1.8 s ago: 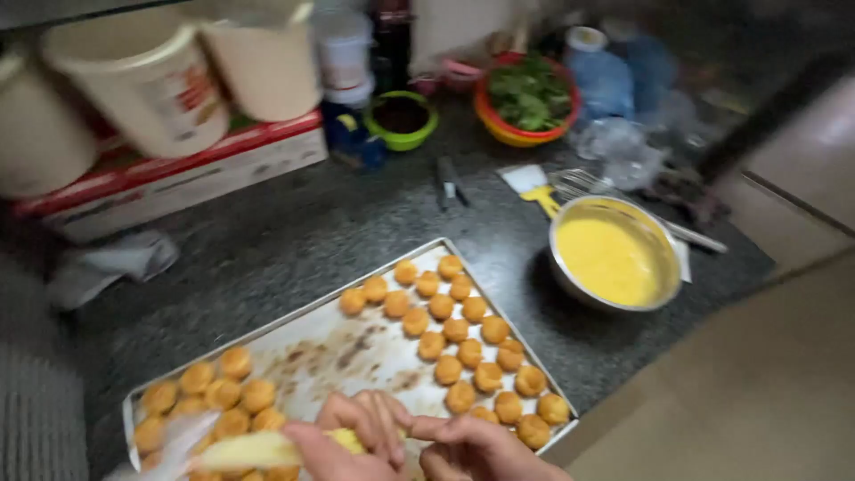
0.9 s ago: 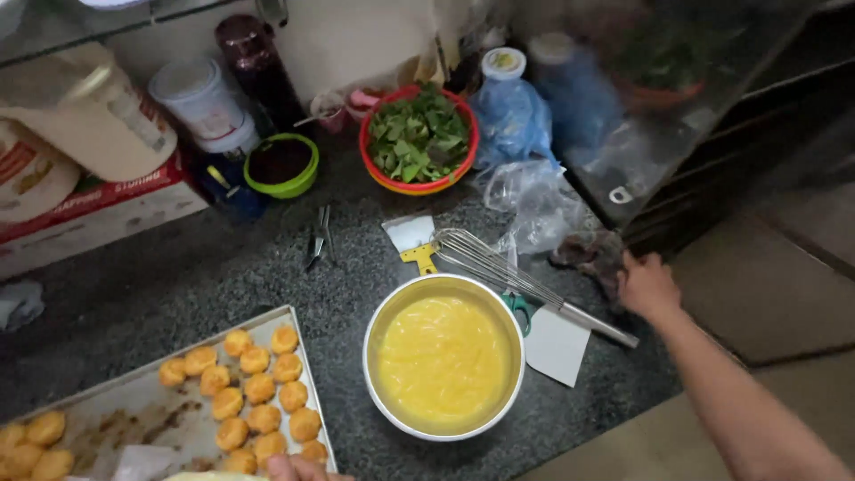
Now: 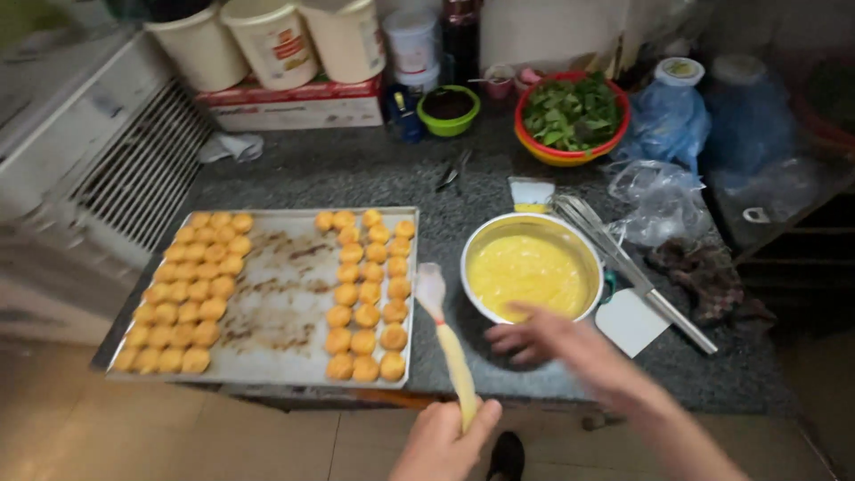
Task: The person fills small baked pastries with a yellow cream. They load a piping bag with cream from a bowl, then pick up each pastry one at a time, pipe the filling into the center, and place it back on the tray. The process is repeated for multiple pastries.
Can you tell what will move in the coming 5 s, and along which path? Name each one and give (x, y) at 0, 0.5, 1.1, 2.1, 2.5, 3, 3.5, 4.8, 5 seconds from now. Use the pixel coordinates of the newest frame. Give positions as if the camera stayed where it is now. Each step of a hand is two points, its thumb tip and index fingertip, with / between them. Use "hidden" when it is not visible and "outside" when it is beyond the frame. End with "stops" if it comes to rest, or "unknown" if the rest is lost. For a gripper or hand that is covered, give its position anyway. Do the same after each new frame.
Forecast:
clear plastic piping bag: (452, 350) (456, 475) outside outside (652, 458) (645, 470) (648, 435) (633, 424) (649, 463)
small red rubber band: (440, 323) (452, 474) hidden hidden hidden hidden hidden hidden hidden
left hand: (496, 406)/(471, 439) outside outside (600, 423)/(629, 416) (597, 418)/(603, 458) (585, 403)/(611, 387) (589, 398)/(628, 392) (608, 410)/(615, 379) (609, 413)/(622, 399)
right hand: (534, 318)/(500, 310) outside (655, 451)/(569, 463) (671, 446)/outside (631, 459)/(601, 404) (668, 429)/(659, 467) (672, 358)/(671, 419) (631, 423)/(605, 418) (653, 447)/outside

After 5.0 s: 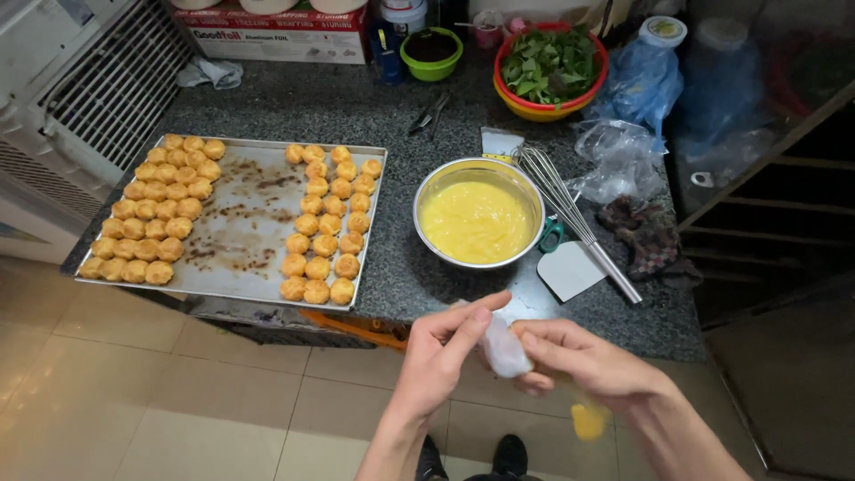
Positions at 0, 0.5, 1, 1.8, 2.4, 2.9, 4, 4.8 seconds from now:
clear plastic piping bag: (514, 355) (547, 326) (498, 313) (501, 372) (514, 364) (515, 366) (719, 372) (689, 303)
left hand: (486, 312)/(508, 307) (451, 298)/(482, 335) (495, 314)/(506, 305) (489, 322)/(494, 330) (503, 369)/(495, 370) (499, 359)/(490, 376) (571, 296)/(572, 306) (665, 333)/(653, 350)
right hand: (518, 341)/(512, 373) (581, 267)/(541, 304) (510, 323)/(495, 310) (501, 379)/(505, 386) (509, 373)/(521, 380) (518, 367)/(515, 369) (730, 361)/(719, 358) (662, 297)/(643, 292)

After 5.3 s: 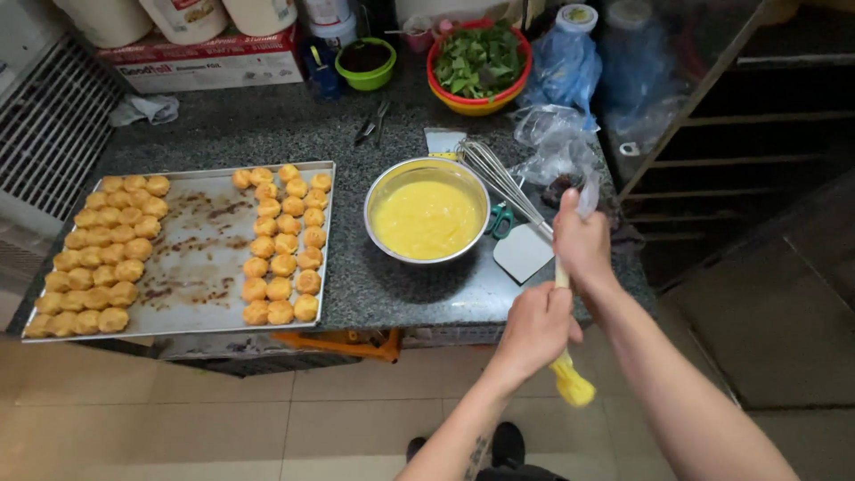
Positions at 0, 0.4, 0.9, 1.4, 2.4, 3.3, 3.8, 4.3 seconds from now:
clear plastic piping bag: (562, 281) (562, 291) (545, 285) (490, 311) (483, 337) (496, 338) (482, 358) (476, 361)
left hand: (569, 294)/(577, 321) (555, 341)/(561, 356) (505, 367)/(502, 378) (483, 313)/(485, 299) (449, 338)/(450, 333) (466, 333)/(470, 319) (426, 342)/(444, 356) (399, 337)/(444, 339)
right hand: (565, 191)/(548, 237) (585, 183)/(567, 230) (590, 193)/(546, 227) (491, 283)/(467, 327) (495, 316)/(480, 322) (510, 306)/(482, 307) (513, 310)/(491, 333) (550, 294)/(501, 299)

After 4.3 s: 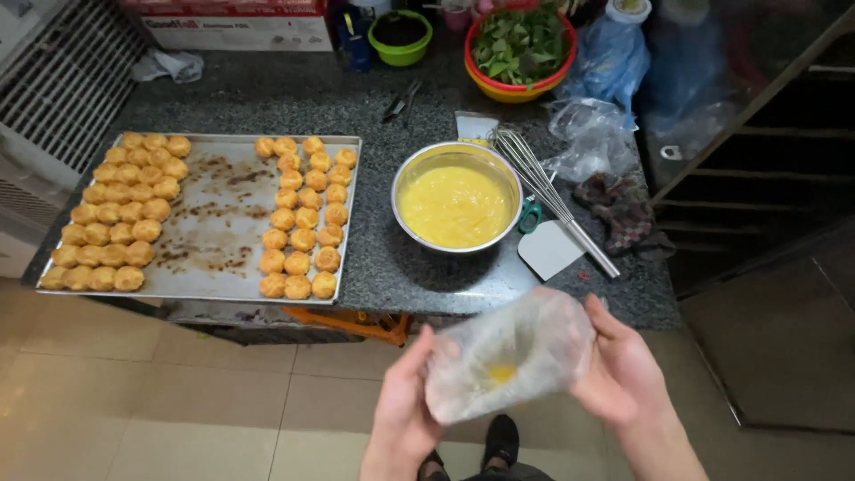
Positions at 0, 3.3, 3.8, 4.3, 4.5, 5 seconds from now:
clear plastic piping bag: (508, 358) hidden outside (784, 265) (726, 244) (632, 204)
white plastic dough scraper: (550, 249) (555, 245) (543, 269) (529, 271) (532, 297) (414, 203)
left hand: (432, 326)/(477, 332) (550, 257)/(509, 258) (521, 288)/(497, 266) (520, 286)/(491, 278) (522, 317)/(481, 298) (398, 208)/(401, 200)

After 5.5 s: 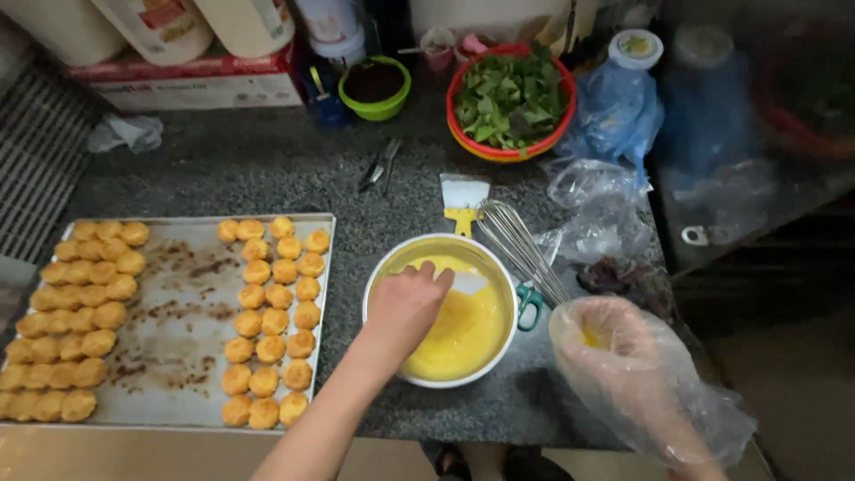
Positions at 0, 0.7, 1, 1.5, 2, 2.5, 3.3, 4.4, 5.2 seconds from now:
clear plastic piping bag: (623, 361) (617, 341) (611, 341) (606, 342) (609, 346) (602, 351) (596, 338) (589, 343) (604, 352)
white plastic dough scraper: (454, 283) (452, 286) (446, 289) (461, 303) (460, 312) (518, 270) (458, 259) (442, 286) (461, 310)
left hand: (423, 292)/(435, 284) (434, 292)/(443, 283) (409, 300)/(431, 284) (437, 313)/(446, 310) (439, 314)/(446, 313) (484, 269)/(500, 260) (423, 276)/(441, 258) (421, 305)/(425, 294) (443, 313)/(451, 312)
right hand: (560, 334)/(570, 317) (549, 323)/(554, 310) (545, 330)/(549, 310) (542, 332)/(549, 310) (545, 336)/(553, 316) (518, 331)/(533, 300) (540, 326)/(556, 285) (537, 335)/(557, 292) (554, 341)/(573, 301)

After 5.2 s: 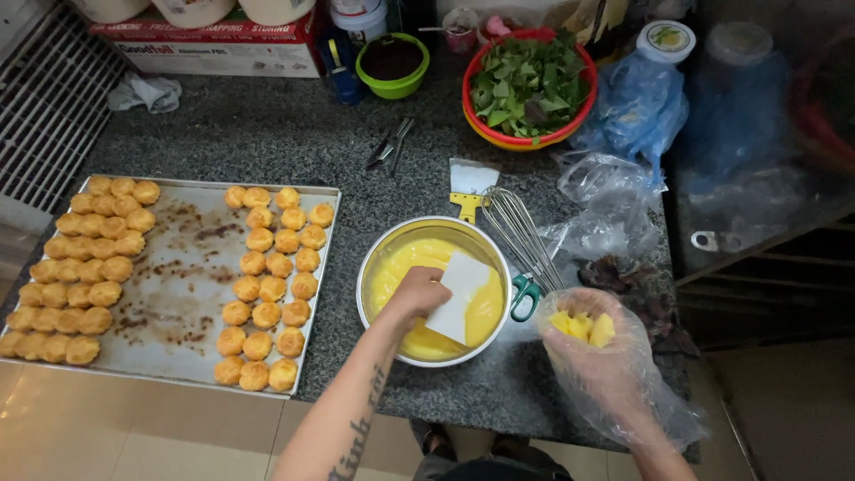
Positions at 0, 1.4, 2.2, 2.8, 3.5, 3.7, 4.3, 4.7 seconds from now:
clear plastic piping bag: (598, 350) (593, 341) (599, 345) (591, 348) (574, 328) (581, 324) (583, 331) (556, 314)
white plastic dough scraper: (460, 295) (431, 265) (455, 310) (524, 264) (470, 225) (405, 237) (390, 251) (378, 249)
left hand: (442, 297)/(450, 296) (401, 278)/(416, 264) (432, 299)/(435, 293) (483, 260)/(496, 259) (427, 240)/(446, 225) (389, 257)/(389, 245) (362, 270)/(368, 265) (380, 249)/(391, 259)
right hand: (548, 334)/(572, 296) (536, 326)/(568, 286) (548, 328)/(579, 290) (526, 330)/(554, 288) (497, 327)/(537, 272) (518, 325)/(558, 269) (516, 322)/(533, 289) (494, 341)/(542, 222)

